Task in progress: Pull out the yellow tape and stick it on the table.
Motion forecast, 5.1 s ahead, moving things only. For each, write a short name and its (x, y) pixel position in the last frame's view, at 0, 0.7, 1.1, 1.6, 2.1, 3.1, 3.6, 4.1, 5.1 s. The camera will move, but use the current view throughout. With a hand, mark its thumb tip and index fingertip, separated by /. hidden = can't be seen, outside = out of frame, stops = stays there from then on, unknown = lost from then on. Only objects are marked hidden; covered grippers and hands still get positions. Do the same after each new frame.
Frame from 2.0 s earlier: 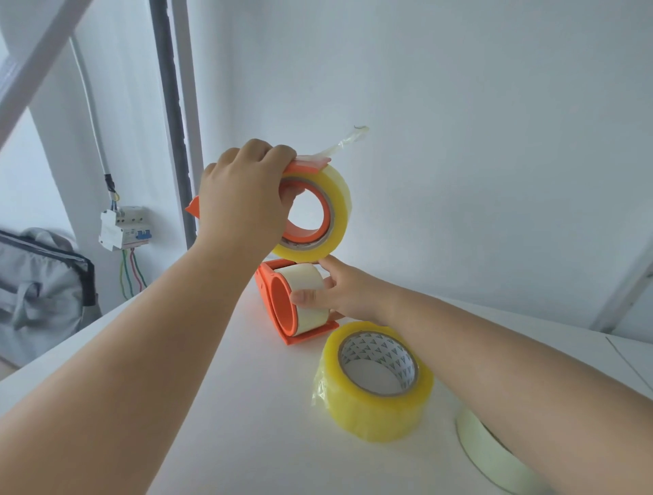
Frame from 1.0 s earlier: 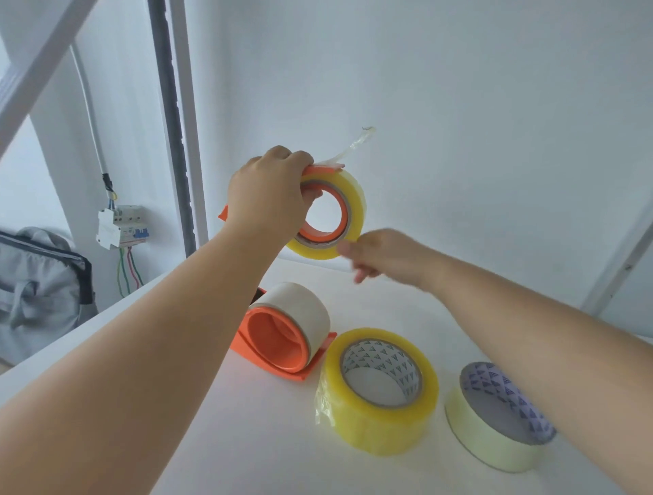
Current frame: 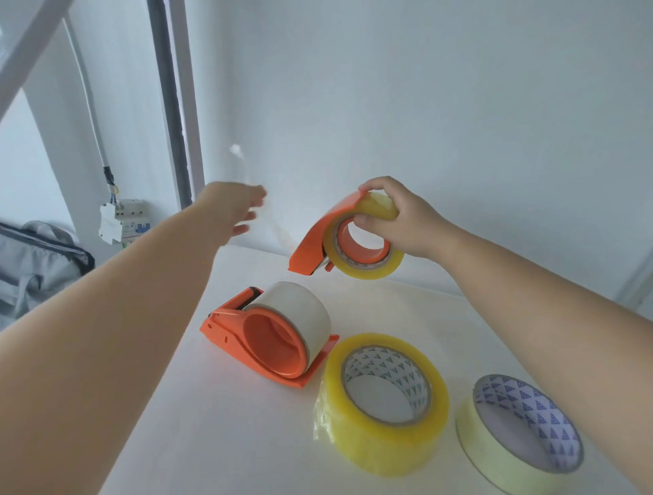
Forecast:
orange tape dispenser with yellow tape: (349, 235) (361, 258) (360, 258) (351, 272) (350, 271) (363, 276) (371, 282) (425, 295) (432, 293)
left hand: (267, 191)/(265, 194) (237, 262)/(202, 260) (255, 239)/(266, 239) (267, 277)/(288, 276) (285, 269)/(284, 273) (293, 274)/(273, 271) (289, 275)/(275, 268) (289, 276)/(277, 268) (324, 295)/(328, 277)
right hand: (354, 215)/(358, 189) (371, 257)/(375, 226) (365, 252)/(372, 226) (322, 255)/(319, 240) (311, 275)/(323, 263) (322, 276)/(322, 263) (333, 282)/(328, 264) (387, 300)/(373, 284) unknown

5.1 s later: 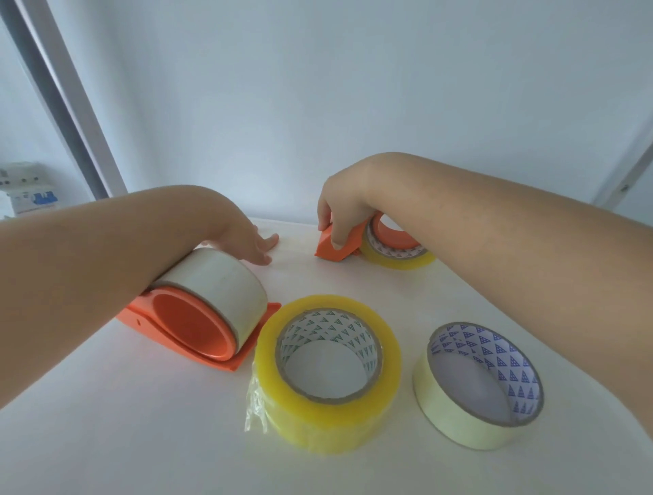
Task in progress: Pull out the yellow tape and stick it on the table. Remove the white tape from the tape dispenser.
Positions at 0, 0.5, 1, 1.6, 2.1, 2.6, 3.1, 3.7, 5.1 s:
orange tape dispenser with yellow tape: (383, 239) (388, 238) (392, 242) (391, 243) (399, 218) stops
orange tape dispenser with black roller: (187, 326) (187, 326) (187, 326) (187, 326) (187, 326) (187, 326) (216, 317) (198, 336) (230, 310)
white tape roll: (216, 296) (216, 296) (216, 296) (216, 296) (216, 296) (216, 296) (208, 273) (203, 320) (203, 294)
yellow tape roll: (326, 371) (326, 371) (326, 371) (326, 371) (326, 371) (326, 371) (302, 380) (302, 366) (339, 316)
left hand: (269, 254)/(275, 233) (264, 248)/(275, 232) (265, 248)/(276, 231) (265, 234)/(260, 236) (256, 205)/(257, 212) (261, 186)/(272, 215) (213, 287)/(219, 234) (180, 309)/(222, 275) (163, 360)/(208, 226)

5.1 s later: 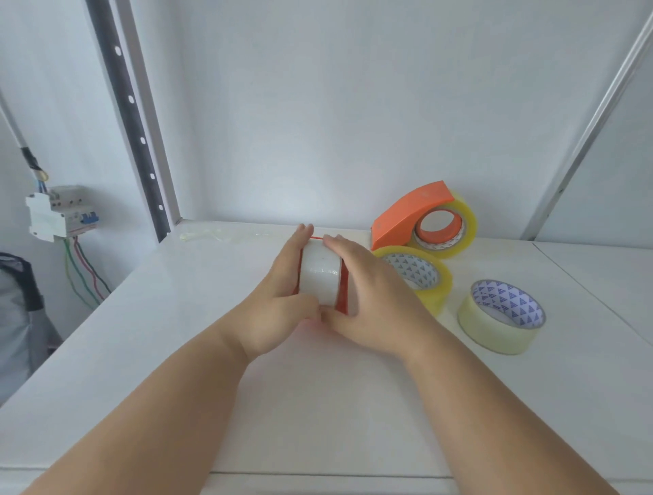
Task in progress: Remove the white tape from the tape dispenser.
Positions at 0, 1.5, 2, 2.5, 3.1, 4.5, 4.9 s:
orange tape dispenser with black roller: (326, 287) (313, 278) (309, 293) (313, 290) (316, 285) (306, 296) (306, 296)
white tape roll: (320, 272) (339, 272) (326, 257) (332, 253) (316, 210) (478, 218) (521, 248)
left hand: (315, 313)/(313, 225) (333, 309)/(325, 229) (316, 238)/(307, 204) (339, 284)/(311, 213) (301, 178)/(300, 185) (289, 188)/(310, 196) (290, 191)/(311, 196)
right hand: (314, 309)/(323, 238) (333, 313)/(355, 223) (323, 330)/(351, 299) (340, 283)/(358, 289) (339, 286)/(357, 288) (459, 225)/(508, 173) (495, 238)/(532, 216)

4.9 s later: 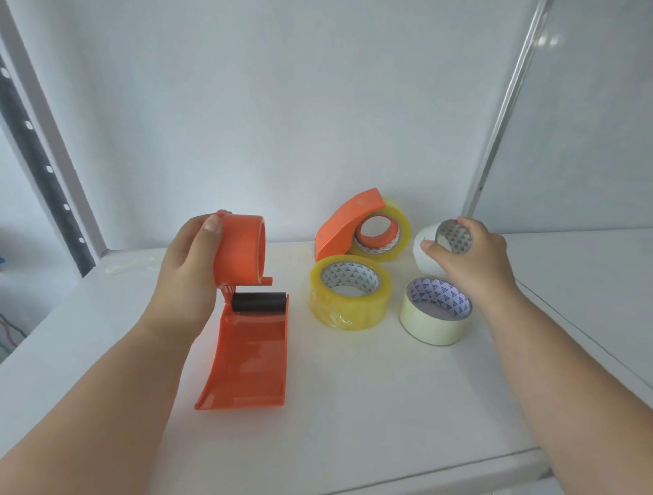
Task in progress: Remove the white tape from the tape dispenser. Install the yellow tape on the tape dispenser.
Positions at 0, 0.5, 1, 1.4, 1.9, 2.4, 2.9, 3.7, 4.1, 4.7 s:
orange tape dispenser with black roller: (248, 318) (250, 318) (250, 319) (249, 319) (244, 319) (243, 335) (239, 341) (243, 333) (244, 331) (258, 321)
white tape roll: (441, 247) (423, 270) (430, 290) stops
yellow tape roll: (350, 291) (350, 291) (350, 291) (341, 297) (310, 249) (251, 252) (236, 257) (236, 258) (237, 264) (227, 287)
left hand: (211, 215)/(238, 216) (202, 219)/(230, 216) (206, 219)/(230, 216) (208, 219)/(233, 220) (207, 217)/(226, 218) (203, 216)/(233, 223) (202, 221)/(260, 226) (221, 218)/(261, 226) (262, 244)/(270, 228) (224, 244)/(235, 221)
right hand: (423, 239)/(454, 214) (397, 278)/(423, 241) (390, 292)/(382, 241) (313, 273)/(346, 294) (322, 251)/(329, 261) (283, 303)/(271, 281) (252, 313)/(230, 283) (241, 292)/(277, 201) (232, 319)/(266, 223) (279, 290)/(272, 241)

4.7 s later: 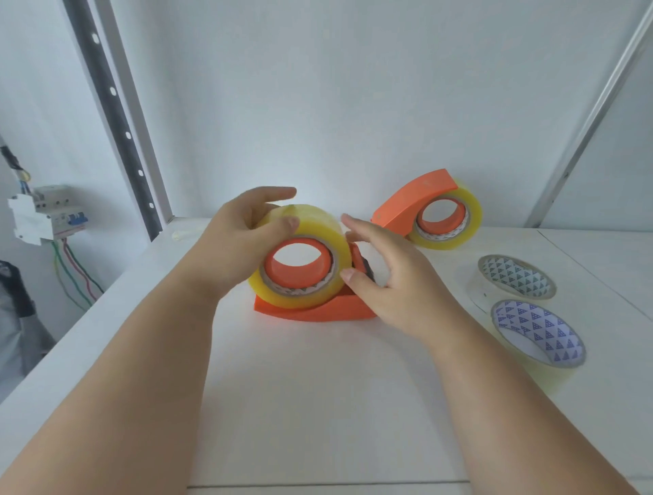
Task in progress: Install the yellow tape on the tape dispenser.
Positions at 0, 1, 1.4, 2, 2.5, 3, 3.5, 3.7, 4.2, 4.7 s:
left hand: (293, 215)/(303, 192) (255, 207)/(286, 188) (301, 206)/(293, 207) (295, 205)/(294, 208) (311, 205)/(302, 202) (300, 207)/(298, 203) (291, 199)/(297, 211) (290, 202)/(296, 212) (299, 204)/(306, 207) (281, 201)/(294, 213)
right hand: (342, 268)/(339, 216) (347, 287)/(349, 261) (342, 280)/(344, 256) (328, 281)/(347, 252) (348, 275)/(342, 262) (345, 276)/(361, 257) (341, 283)/(347, 272) (352, 266)/(353, 275) (348, 282)/(376, 292) (347, 281)/(351, 269)

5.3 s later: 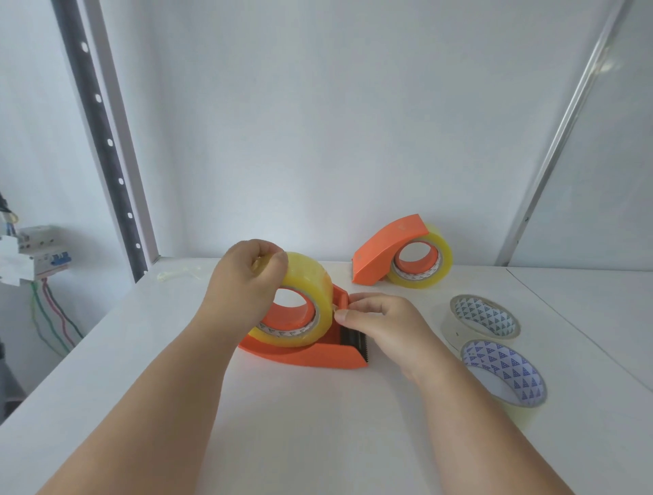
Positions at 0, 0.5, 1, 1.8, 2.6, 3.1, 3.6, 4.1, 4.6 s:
orange tape dispenser with black roller: (315, 339) (319, 342) (315, 338) (321, 340) (326, 341) (327, 339) (331, 338) (338, 333) (337, 341)
yellow tape roll: (291, 299) (297, 301) (287, 299) (295, 301) (301, 303) (300, 302) (300, 307) (298, 315) (296, 328)
left hand: (276, 251)/(286, 255) (291, 259)/(298, 258) (270, 252)/(281, 257) (281, 249)/(289, 255) (282, 250)/(290, 256) (281, 248)/(301, 248) (336, 277)/(322, 256) (306, 298)/(306, 264) (279, 319)/(303, 277)
right hand: (332, 317)/(336, 319) (337, 318)/(349, 329) (329, 328)/(337, 312) (339, 322)/(346, 301) (349, 324)/(356, 309) (353, 321)/(358, 318) (366, 300)/(365, 310) (380, 276)/(382, 285) (401, 279)/(399, 288)

